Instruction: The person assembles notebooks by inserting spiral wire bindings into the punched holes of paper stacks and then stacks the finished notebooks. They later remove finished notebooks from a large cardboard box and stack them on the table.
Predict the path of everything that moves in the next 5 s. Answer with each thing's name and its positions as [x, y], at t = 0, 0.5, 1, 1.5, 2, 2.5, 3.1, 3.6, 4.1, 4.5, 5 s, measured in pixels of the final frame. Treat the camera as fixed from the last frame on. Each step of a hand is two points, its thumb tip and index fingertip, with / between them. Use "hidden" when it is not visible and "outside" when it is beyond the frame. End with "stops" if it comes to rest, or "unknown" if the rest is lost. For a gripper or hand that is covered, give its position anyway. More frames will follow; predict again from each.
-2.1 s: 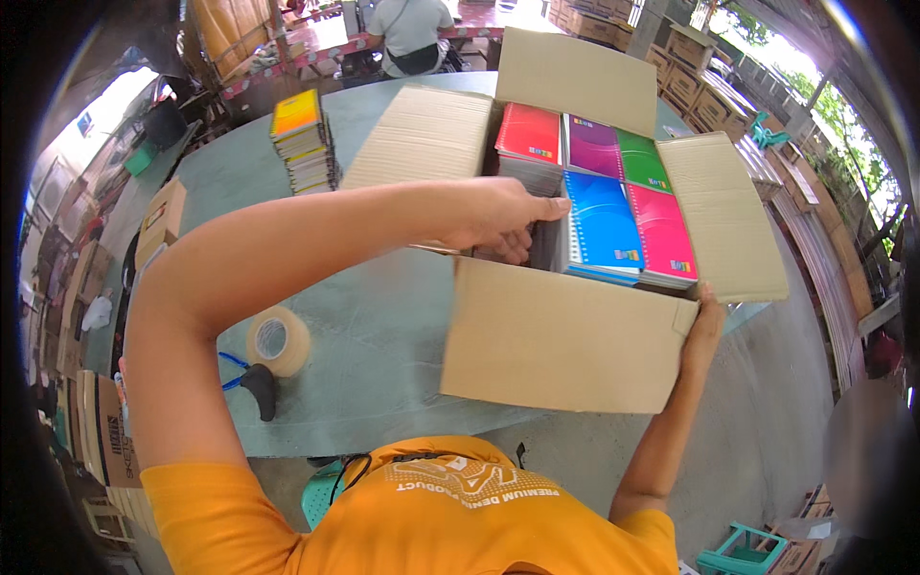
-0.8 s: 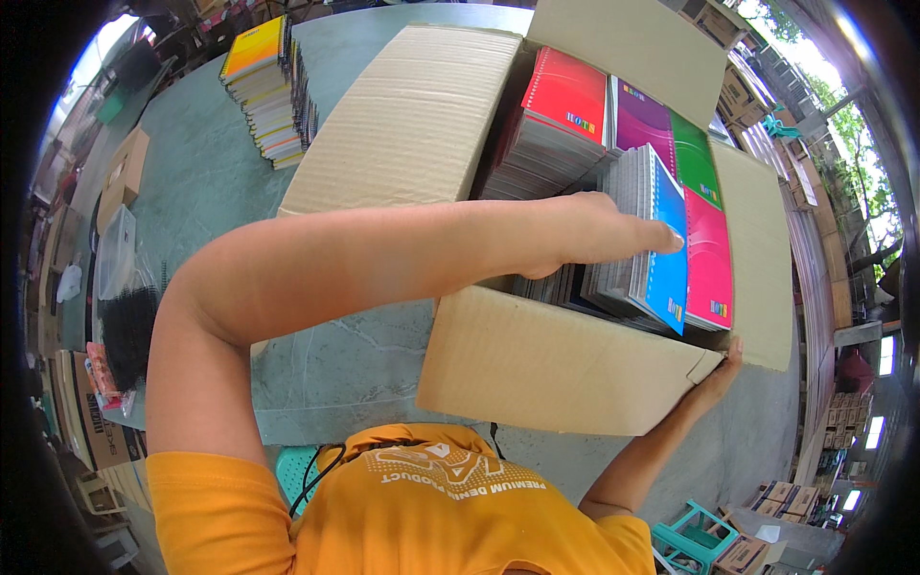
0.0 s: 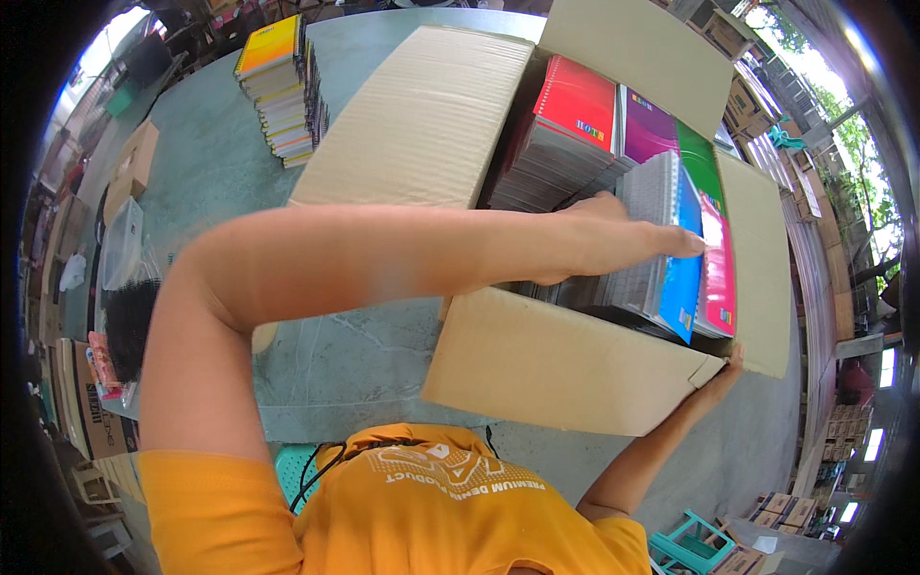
bunch of blue notebooks: [657, 249] [653, 249] [666, 234] [203, 129] [222, 225] [234, 236] stops
bunch of blue notebooks: hidden hidden hidden [595, 257] [595, 257] [595, 257] [583, 265] [583, 268] [577, 268] [609, 237] [185, 341]
left hand: [684, 254]/[610, 231] [682, 225]/[644, 234] [699, 231]/[666, 226] [112, 129]/[200, 85] [208, 215]/[227, 218] [246, 37]/outside [610, 272]/[585, 283] [615, 260]/[577, 269] [595, 270]/[569, 280] [611, 199]/[593, 216] [155, 352]/[190, 309]
right hand: [740, 350]/[729, 336] [739, 353]/[728, 340] [734, 338]/[721, 324] [738, 337]/[721, 322] [738, 341]/[726, 325] [723, 344]/[714, 333] [711, 336]/[695, 320] [709, 364]/[686, 337] [715, 363]/[692, 338] [717, 359]/[694, 334] [584, 570]/[532, 561]

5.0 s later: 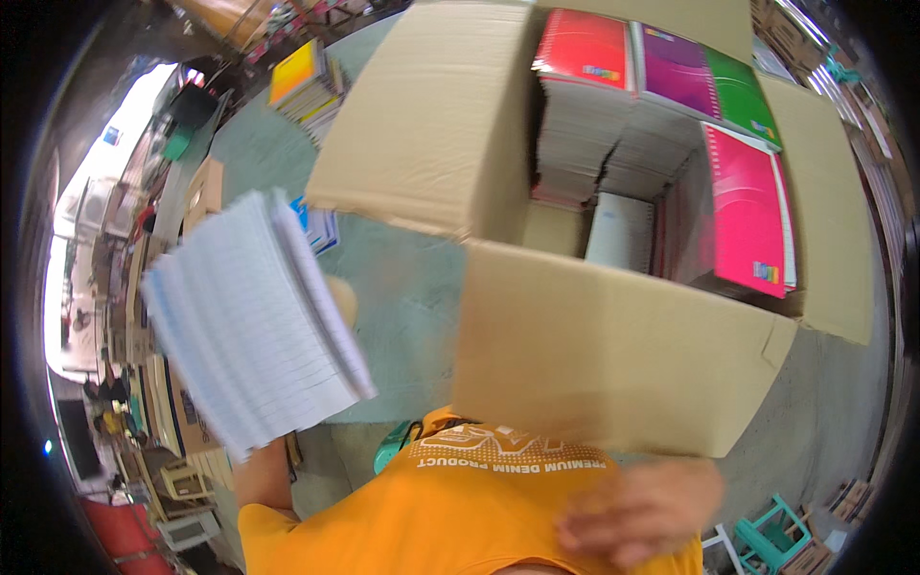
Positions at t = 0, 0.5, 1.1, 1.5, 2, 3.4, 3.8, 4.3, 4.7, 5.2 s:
bunch of blue notebooks: [256, 319] [408, 369] hidden hidden hidden hidden hidden hidden hidden hidden
bunch of blue notebooks with white top page: [621, 234] [621, 234] [621, 234] [610, 253] [594, 286] [607, 285] [652, 222] [183, 266] [238, 272] [273, 213]
left hand: [228, 329]/[262, 293] [395, 382]/[409, 351] [354, 356]/[326, 310] [629, 229]/[573, 241] [615, 249]/[581, 266] [613, 259]/[591, 269] [647, 223]/[623, 240] [102, 223]/[208, 135] [223, 253]/[255, 242] [258, 194]/[288, 193]
right hand: [615, 567]/[564, 547] [462, 347]/[427, 331] unknown

